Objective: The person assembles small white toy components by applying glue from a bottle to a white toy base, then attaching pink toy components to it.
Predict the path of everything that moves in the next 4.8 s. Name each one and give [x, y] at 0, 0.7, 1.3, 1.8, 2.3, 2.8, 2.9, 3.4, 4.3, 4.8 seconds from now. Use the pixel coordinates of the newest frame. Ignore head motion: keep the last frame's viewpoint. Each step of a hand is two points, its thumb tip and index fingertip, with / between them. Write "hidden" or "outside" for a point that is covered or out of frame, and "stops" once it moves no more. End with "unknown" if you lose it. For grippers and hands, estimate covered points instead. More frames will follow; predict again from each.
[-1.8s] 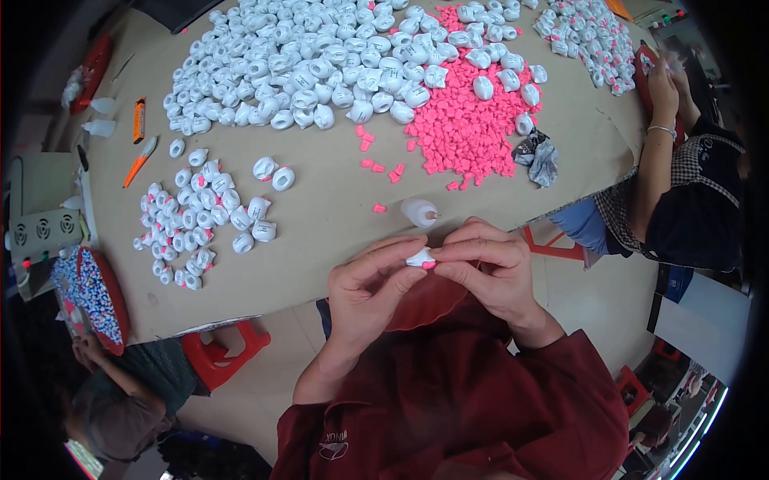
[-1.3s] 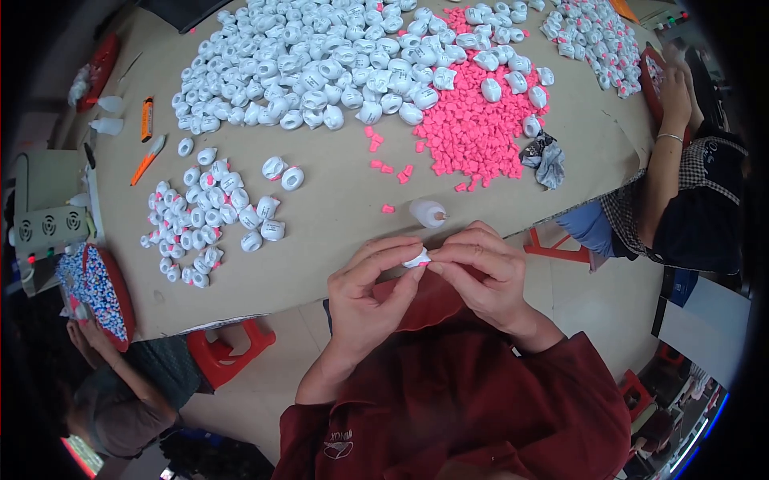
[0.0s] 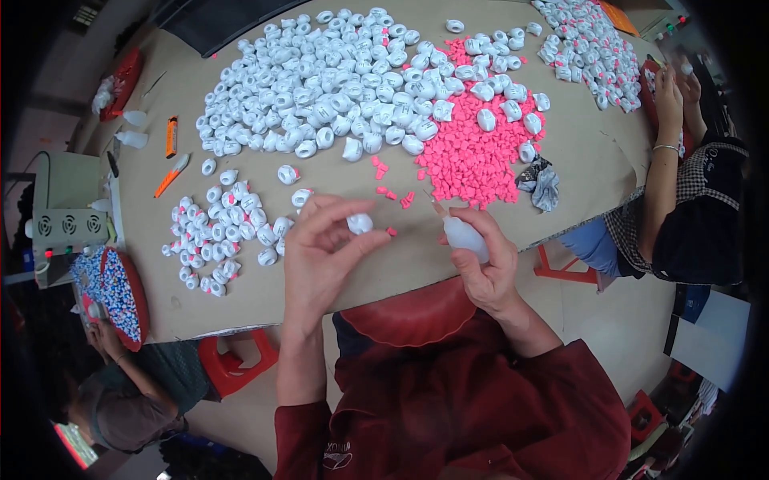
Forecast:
translucent glue bottle: [464, 238] [461, 269] [457, 267] [460, 268] [451, 243] [422, 232] stops
white toy base: [359, 223] [375, 250] [375, 250] [374, 261] [374, 271] [380, 281] [394, 280] [413, 270] [412, 269] [332, 233]
small pink toy piece: hidden hidden hidden hidden hidden [458, 212] [459, 213] [434, 258] [419, 275] hidden
left hand: [367, 232]/[362, 197] [375, 262]/[369, 232] [376, 262]/[370, 232] unknown
right hand: [443, 253]/[452, 219] [445, 285]/[449, 249] [444, 282]/[447, 246] [446, 280]/[451, 246] [447, 251]/[452, 223] [462, 235]/[469, 212] [469, 221]/[471, 211] [446, 266]/[445, 254] [430, 278]/[431, 267] [443, 266]/[460, 239]

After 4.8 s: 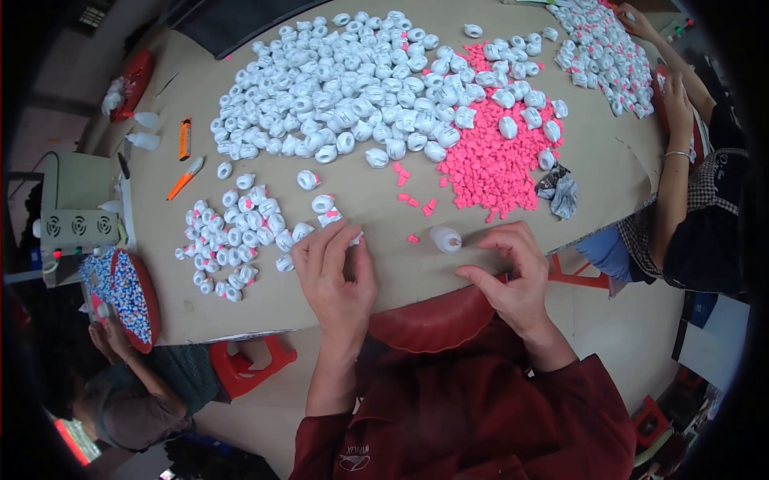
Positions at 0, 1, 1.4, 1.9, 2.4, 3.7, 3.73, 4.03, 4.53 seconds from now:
translucent glue bottle: [445, 239] [437, 240] [448, 240] [433, 245] [465, 247] [482, 280] [483, 280] [489, 277] [492, 275]
white toy base: [377, 157] [377, 157] [386, 155] [366, 238] [383, 270] [398, 262] stops
left hand: [356, 246]/[353, 227] [305, 196]/[296, 179] [371, 164]/[374, 146] [363, 250]/[360, 226] [381, 282]/[375, 260] [402, 275]/[398, 247] stops
right hand: [464, 272]/[482, 245] [426, 256]/[439, 223] [437, 255]/[448, 226] [429, 255]/[432, 225] [449, 257]/[454, 225] [465, 299]/[471, 258] [466, 300]/[471, 259] [472, 291]/[477, 256] [474, 288]/[480, 253]

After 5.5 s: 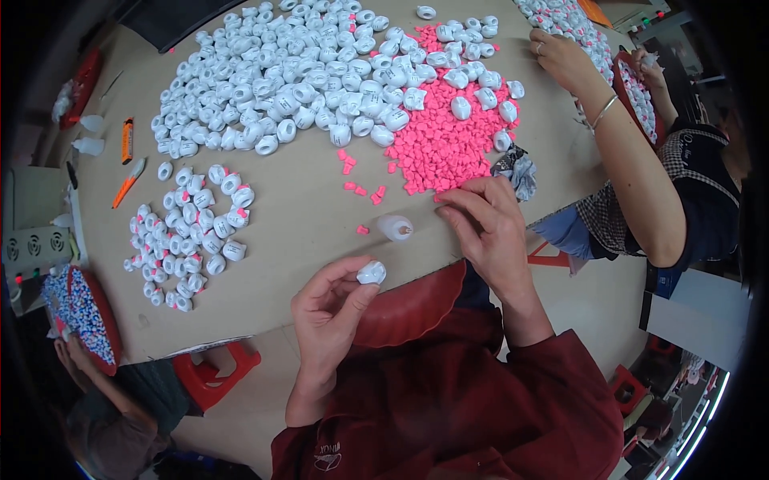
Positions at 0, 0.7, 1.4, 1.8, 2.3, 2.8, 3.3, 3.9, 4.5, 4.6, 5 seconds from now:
translucent glue bottle: [394, 227] [394, 227] [394, 227] [406, 236] [457, 256] [442, 261] [450, 255] [403, 226] stops
white toy base: hidden [398, 275] [325, 239] [283, 247] stops
white toy base: [340, 134] [340, 134] [340, 134] [335, 132] [347, 240] [354, 243] [352, 243] [364, 276] [384, 272] [389, 270] [399, 277]
small pink toy piece: [437, 198] [406, 276] [330, 243] [310, 247] [289, 251] stops
small pink toy piece: hidden hidden hidden hidden hidden hidden hidden hidden [444, 228] [427, 261] [411, 279]
right hand: [452, 212]/[452, 198] [416, 272]/[416, 254] [416, 266]/[426, 248] [404, 248]/[414, 219] [435, 274]/[445, 233] [428, 274]/[431, 239] [435, 274]/[438, 235] [438, 236]/[448, 206] [451, 231]/[451, 223] [437, 257]/[436, 249] [419, 276]/[421, 258]

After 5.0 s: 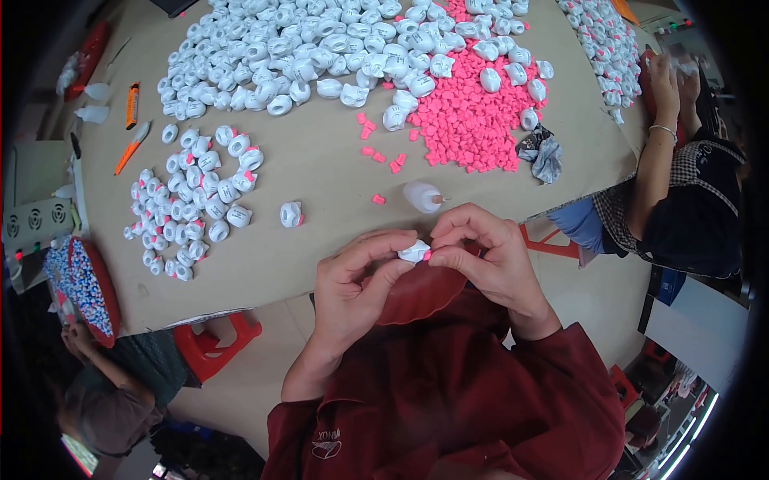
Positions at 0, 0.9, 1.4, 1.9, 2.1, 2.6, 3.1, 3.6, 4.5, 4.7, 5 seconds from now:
translucent glue bottle: [423, 197] [423, 197] [459, 206] [477, 250] [471, 248] [468, 243] [470, 243] [412, 201] stops
white toy base: [413, 252] [366, 219] [294, 155] stops
white toy base: [394, 118] [394, 118] [381, 168] [369, 218] [372, 220] [374, 220] [370, 218] [375, 245] [393, 249] [399, 249] [406, 254]
small pink toy piece: [427, 256] [373, 218] [304, 148] stops
small pink toy piece: hidden hidden hidden hidden hidden hidden hidden hidden [457, 207] [421, 255] [417, 259]
left hand: [406, 263]/[410, 240] [362, 234]/[362, 214] [403, 136]/[408, 102] [369, 233]/[362, 203] [370, 233]/[365, 203] [374, 233]/[368, 204] [371, 232]/[362, 203] [376, 261]/[366, 232] [394, 266]/[388, 236] [399, 266]/[397, 234] [405, 268]/[409, 236]
right hand: [435, 252]/[438, 234] [433, 240]/[443, 228] [444, 217]/[457, 187] [456, 268]/[465, 224] [453, 264]/[460, 222] [454, 259]/[458, 220] [456, 259]/[462, 220] [417, 219]/[426, 189] [468, 210]/[465, 201] [434, 252]/[437, 230] [427, 258]/[430, 243]

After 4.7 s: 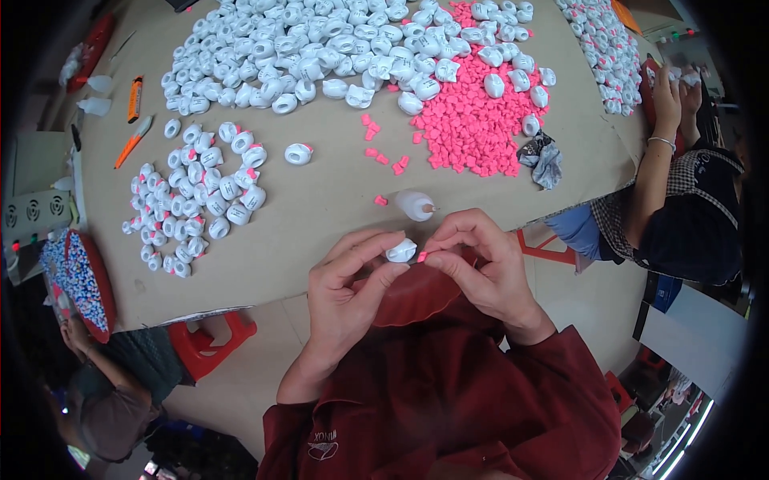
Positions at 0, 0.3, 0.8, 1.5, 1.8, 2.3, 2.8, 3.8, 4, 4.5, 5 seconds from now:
translucent glue bottle: [415, 205] [415, 205] [415, 205] [415, 205] [415, 205] [415, 205] [415, 205] [412, 206] [414, 207] [438, 209] [463, 250]
white toy base: [400, 251] [407, 256] [408, 254] [405, 248] [404, 244] [402, 243] [320, 207] hidden hidden hidden hidden
white toy base: hidden hidden hidden hidden hidden hidden hidden hidden [292, 92] [327, 193] [355, 222]
small pink toy piece: [422, 257] [417, 261] [417, 258] [415, 254] [411, 252] [406, 250] [325, 212] hidden hidden hidden hidden
left hand: [399, 267]/[398, 235] [405, 269]/[410, 238] [403, 263]/[409, 238] [404, 259]/[406, 229] [403, 261]/[406, 227] [401, 259]/[405, 225] [322, 223]/[317, 195] [271, 120]/[261, 95] [298, 114]/[295, 91] [327, 195]/[329, 165] [358, 235]/[353, 204]
right hand: [434, 254]/[438, 233] [427, 260]/[430, 246] [424, 255]/[425, 245] [422, 250]/[423, 241] [421, 250]/[422, 241] [420, 251]/[421, 242] [431, 241]/[450, 220] [409, 217]/[417, 191] [411, 216]/[418, 192] [425, 219]/[431, 189] [439, 267]/[451, 224]

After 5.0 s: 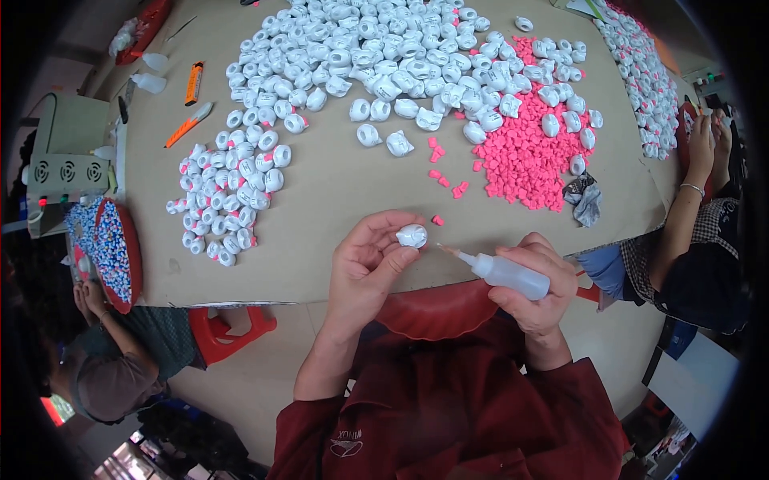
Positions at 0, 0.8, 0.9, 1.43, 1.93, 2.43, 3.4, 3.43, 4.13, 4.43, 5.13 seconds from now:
translucent glue bottle: [511, 275] [503, 270] [503, 269] [505, 239] [466, 223] [466, 223] [466, 223] [466, 223] [466, 223] [466, 223] [514, 260]
white toy base: [411, 236] [412, 232] [411, 232] [407, 252] [421, 267] [433, 269] [454, 266] [453, 266] [443, 264] [349, 202] [327, 164]
white toy base: [399, 144] [399, 144] [399, 144] [399, 144] [399, 144] [399, 144] [399, 144] [399, 144] [399, 144] [399, 144] [416, 223]
small pink toy piece: hidden hidden hidden hidden hidden [508, 202] [465, 263] [465, 263] [450, 272] [417, 238] [336, 157]
left hand: [412, 250]/[411, 219] [412, 245]/[408, 217] [412, 245]/[407, 216] [410, 270]/[404, 236] [419, 282]/[416, 252] [431, 285]/[428, 256] [449, 283]/[446, 255] [448, 284]/[446, 255] [441, 280]/[442, 252] [369, 214]/[355, 195] [417, 233]/[411, 205]
right hand: [484, 288]/[501, 250] [482, 282]/[495, 246] [484, 280]/[496, 246] [489, 251]/[502, 219] [518, 218]/[529, 203] [512, 212]/[518, 202] [478, 269]/[477, 257] [477, 272]/[477, 259] [461, 277]/[464, 264] [475, 265]/[492, 242] [490, 274]/[503, 242]

